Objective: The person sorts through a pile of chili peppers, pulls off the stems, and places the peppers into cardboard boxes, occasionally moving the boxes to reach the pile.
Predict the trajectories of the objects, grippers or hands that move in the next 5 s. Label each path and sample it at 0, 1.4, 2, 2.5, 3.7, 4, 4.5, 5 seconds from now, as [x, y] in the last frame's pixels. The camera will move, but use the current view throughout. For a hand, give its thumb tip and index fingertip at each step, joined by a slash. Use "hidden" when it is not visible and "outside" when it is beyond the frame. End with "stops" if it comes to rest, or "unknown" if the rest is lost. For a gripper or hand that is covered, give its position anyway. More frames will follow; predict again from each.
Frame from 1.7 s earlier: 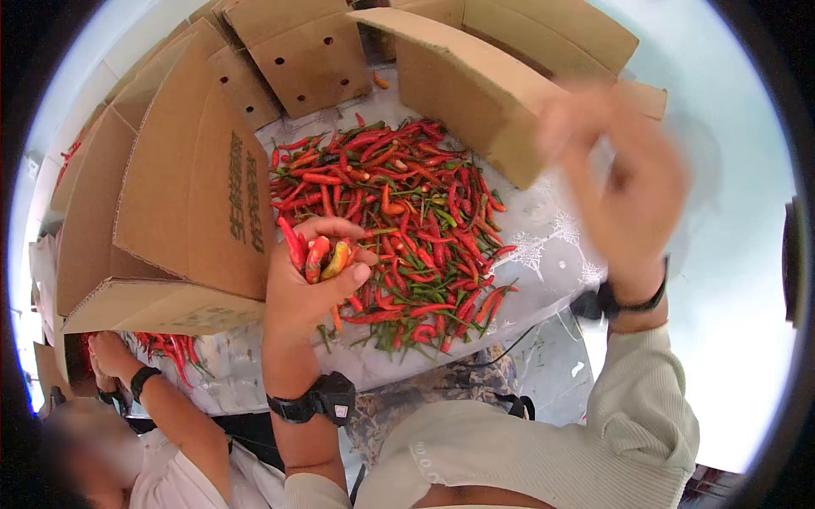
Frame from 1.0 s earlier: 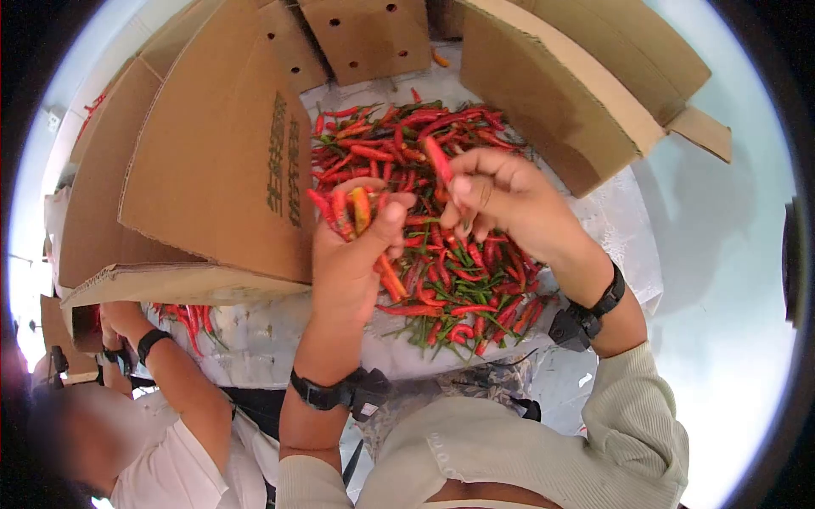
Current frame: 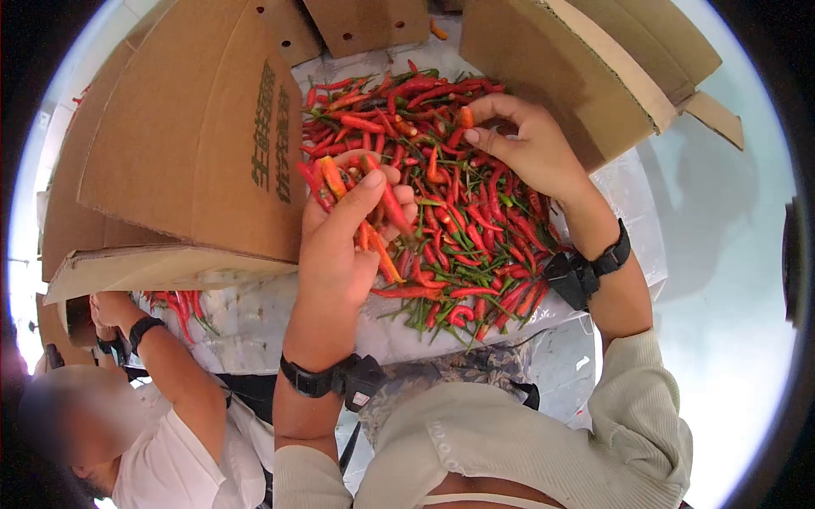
bunch of red and orange chilies: [337, 186] [321, 194] [331, 189] [330, 185] [333, 183] [343, 187] [330, 184] [343, 211]
straight red chili: [390, 201] [367, 226] hidden hidden hidden hidden hidden hidden
long orange chili: [463, 123] [478, 142] hidden hidden hidden hidden hidden hidden
orange-green chili: hidden hidden hidden hidden [423, 155] [427, 162] [364, 170] [383, 187]
olive-brown chili: hidden hidden hidden hidden hidden hidden [465, 139] [437, 181]
left hand: [375, 175]/[366, 159] [354, 179]/[343, 147] [351, 173]/[352, 152] [363, 178]/[352, 160] [370, 170]/[359, 157] [393, 185]/[370, 161] [384, 179]/[358, 158] [405, 197]/[367, 168]
right hand: [472, 136]/[468, 118] [565, 161]/[580, 157] [639, 161]/[653, 133] [464, 152]/[474, 131] [436, 163]/[425, 133] [446, 163]/[425, 133] [454, 147]/[439, 129] [419, 195]/[428, 169]

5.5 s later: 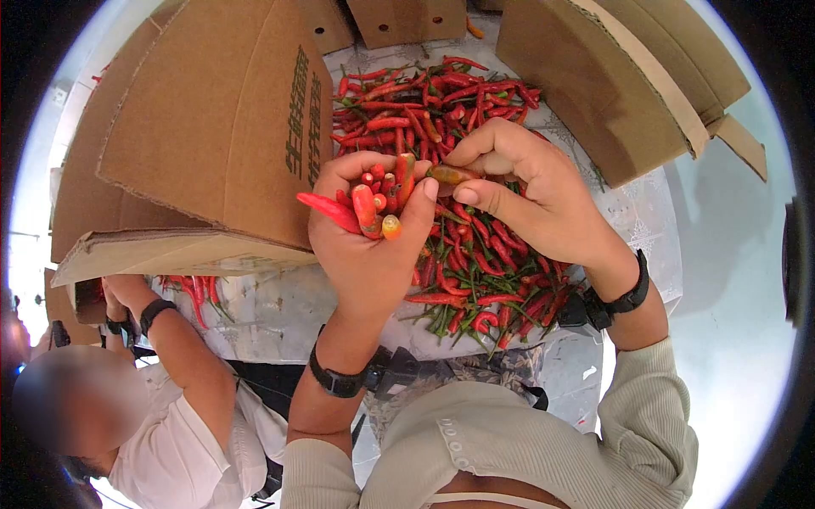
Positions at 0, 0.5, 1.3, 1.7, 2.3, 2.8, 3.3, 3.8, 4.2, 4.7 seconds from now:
bunch of red and orange chilies: [369, 207] [369, 208] [358, 201] [372, 215] [363, 207] [390, 226] [398, 213] [368, 195] [391, 206] [381, 224]
orange-green chili: [404, 178] [406, 179] [402, 182] [410, 189] [405, 187] [432, 205] [440, 208] [408, 187] [429, 201] [413, 209]
olive-brown chili: [452, 176] [461, 180] [453, 184] [449, 180] [481, 155] [468, 201] [555, 110] [549, 148] [526, 183] [508, 176]
left hand: [426, 186]/[387, 162] [427, 187]/[391, 167] [423, 190]/[382, 163] [427, 192]/[392, 173] [438, 193]/[387, 164] [444, 209]/[414, 191] [451, 210]/[428, 184] [442, 189]/[402, 161] [461, 205]/[428, 171] [438, 200]/[407, 185]
right hand: [463, 188]/[468, 167] [466, 200]/[472, 173] [470, 179]/[455, 166] [468, 183]/[462, 173] [497, 154]/[480, 150] [484, 199]/[479, 195] [556, 123]/[548, 108] [499, 171]/[488, 167] [479, 213]/[476, 216] [455, 203]/[454, 209]

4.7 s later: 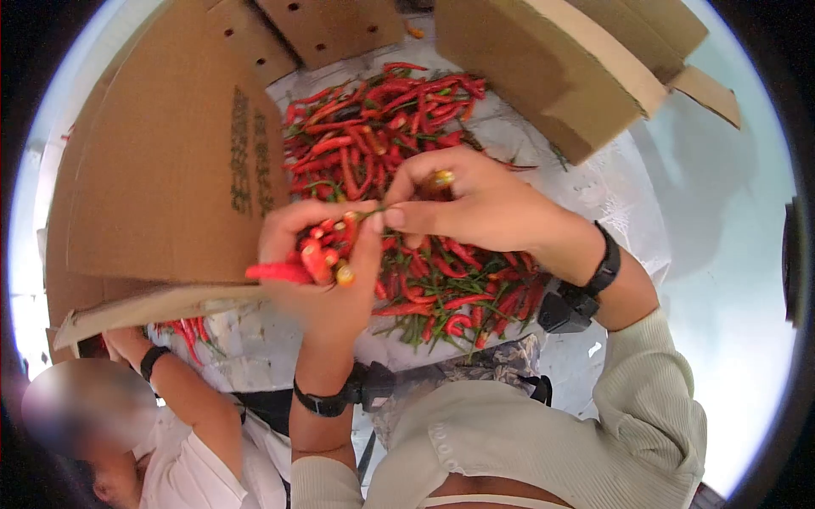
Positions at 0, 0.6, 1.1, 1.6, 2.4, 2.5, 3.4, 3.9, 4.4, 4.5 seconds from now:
bunch of red and orange chilies: [321, 253] [359, 246] [320, 223] [316, 236] [319, 248] [289, 236] [293, 224] [313, 220] [299, 226] [294, 225]
orange-green chili: [349, 233] [393, 256] [358, 215] [353, 228] hidden hidden hidden hidden hidden hidden
olive-brown chili: [441, 181] [518, 135] [453, 184] [447, 179] [440, 191] [467, 151] [440, 237] [451, 167] [442, 178] [441, 185]
dark green-red chili: hidden hidden [416, 206] [411, 207] hidden hidden hidden [416, 187] [401, 184] [402, 186]
left hand: [374, 219]/[337, 211] [429, 278]/[400, 231] [392, 219]/[348, 189] [385, 220]/[340, 201] [365, 211]/[328, 205] [351, 207]/[309, 198] [352, 198]/[315, 185] [379, 209]/[343, 181] [372, 206]/[327, 191] [367, 207]/[326, 190]
right hand: [388, 220]/[393, 224] [504, 157]/[505, 140] [410, 221]/[413, 224] [396, 224]/[407, 231] [388, 215]/[400, 223] [408, 171]/[417, 184] [430, 221]/[410, 220] [392, 207]/[408, 198] [386, 189]/[389, 228] [384, 200]/[392, 230]

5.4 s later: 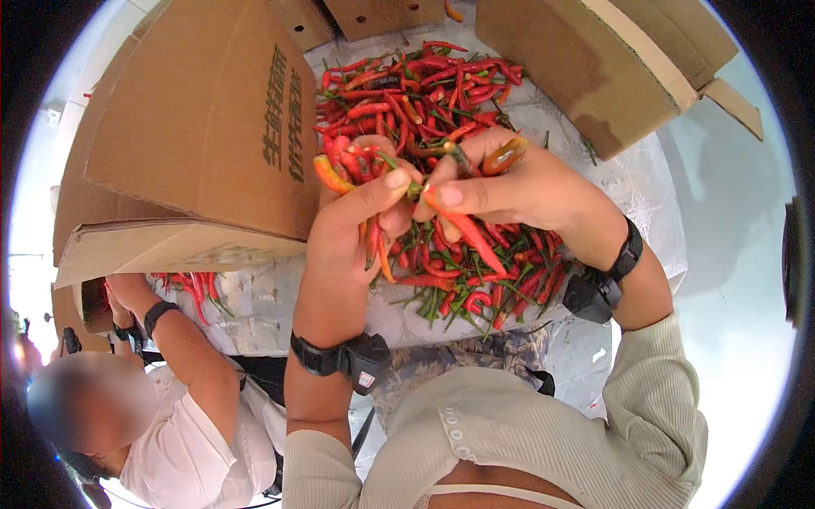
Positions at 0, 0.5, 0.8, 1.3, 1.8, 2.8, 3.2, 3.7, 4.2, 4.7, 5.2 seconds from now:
bunch of red and orange chilies: [350, 169] [359, 169] [356, 185] hidden hidden hidden hidden hidden hidden hidden hidden
olive-brown chili: [503, 157] [505, 123] [546, 94] [517, 107] [540, 116] [536, 128] [540, 104] [519, 132] [528, 131] [549, 98] [546, 132]
dark green-red chili: [460, 159] [470, 117] hidden hidden hidden [513, 125] [512, 101] [488, 128] [497, 124] [527, 91] hidden
long bright red chili: [467, 232] [435, 193] [406, 173] hidden hidden hidden hidden hidden hidden hidden hidden
curved red chili: hidden hidden hidden hidden hidden [414, 152] [419, 160] [440, 181] [453, 209] hidden hidden
plump red chili: hidden hidden hidden hidden hidden hidden [472, 108] [465, 133] [455, 165] hidden hidden
left hand: [388, 176]/[378, 146] [427, 171]/[400, 157] [440, 205]/[393, 166] unknown
right hand: [440, 188]/[436, 201] [435, 137]/[447, 143] [479, 82]/[477, 108] [496, 104]/[502, 96] [514, 143]/[520, 126] [489, 151]/[491, 138] [480, 129]/[475, 114] [453, 154]/[435, 140] [460, 158]/[452, 136] [557, 39]/[483, 60] [514, 80]/[488, 121]

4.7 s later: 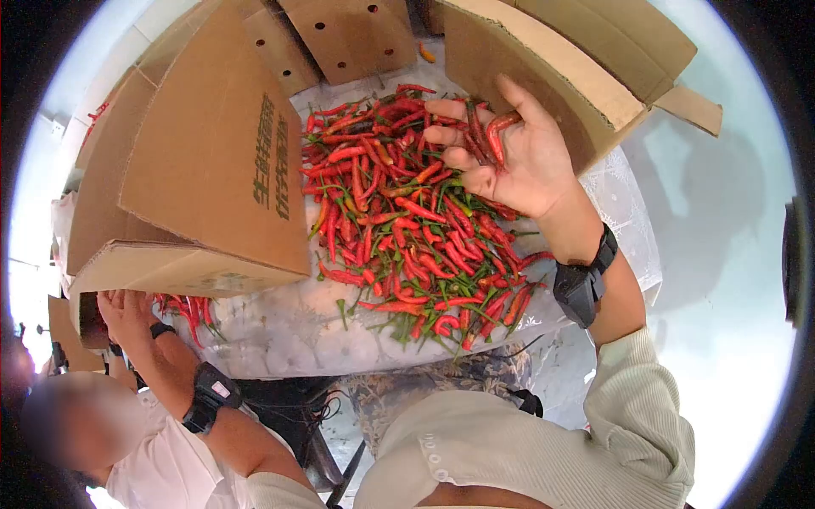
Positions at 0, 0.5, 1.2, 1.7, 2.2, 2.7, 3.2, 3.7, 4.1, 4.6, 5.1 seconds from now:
olive-brown chili: [497, 134] [493, 165] hidden hidden hidden hidden hidden hidden hidden hidden hidden
slender red chili: hidden hidden [387, 185] [382, 195] [363, 227] [365, 245] [365, 236] [364, 227] stops
orange-red chili: hidden hidden [422, 171] [424, 173] [408, 204] [404, 223] [394, 237] [396, 235] [398, 224] [400, 213] [400, 218]
left hand: [113, 292]/[108, 288] [416, 237]/[411, 206] [378, 200]/[370, 191] [383, 202]/[366, 189] [369, 193]/[372, 184] [383, 204]/[398, 209] [390, 213]/[407, 215] [393, 210]/[409, 208] [386, 208]/[398, 204] [393, 213]/[401, 206] [390, 208]/[407, 208]
right hand: [504, 77]/[435, 106] [461, 122]/[442, 160] outside [450, 162]/[454, 147] [417, 187]/[401, 176] [411, 184]/[412, 189] [399, 202]/[414, 204] [411, 206]/[423, 196] [444, 178]/[433, 157] [418, 197]/[416, 197] [424, 198]/[418, 193]

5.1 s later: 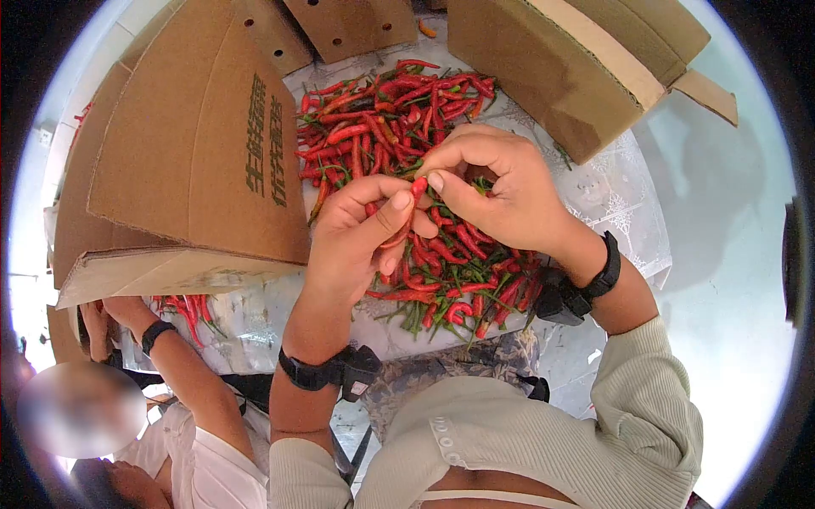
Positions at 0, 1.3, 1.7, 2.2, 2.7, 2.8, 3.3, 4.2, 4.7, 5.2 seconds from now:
slender red chili: [373, 210] hidden hidden hidden hidden hidden [341, 216] [343, 215] [355, 223] [378, 239]
small dark red chili: hidden hidden hidden [528, 313] [516, 300] [511, 295] [482, 270] [401, 204] [417, 232] hidden
left hand: [400, 191]/[418, 191] [368, 185]/[375, 182] [416, 307]/[401, 260] [385, 209]/[373, 198] [414, 329]/[417, 291] [415, 311]/[416, 278] [363, 181]/[369, 175] [386, 195]/[386, 192] [400, 227]/[395, 233] [415, 254]/[412, 223]
right hand: [438, 180]/[432, 174] outside [525, 310]/[529, 217] [466, 133]/[471, 92] [519, 321]/[516, 291] [506, 297]/[497, 274] [447, 188]/[441, 178] [417, 222]/[420, 205] [432, 243]/[427, 232] unknown

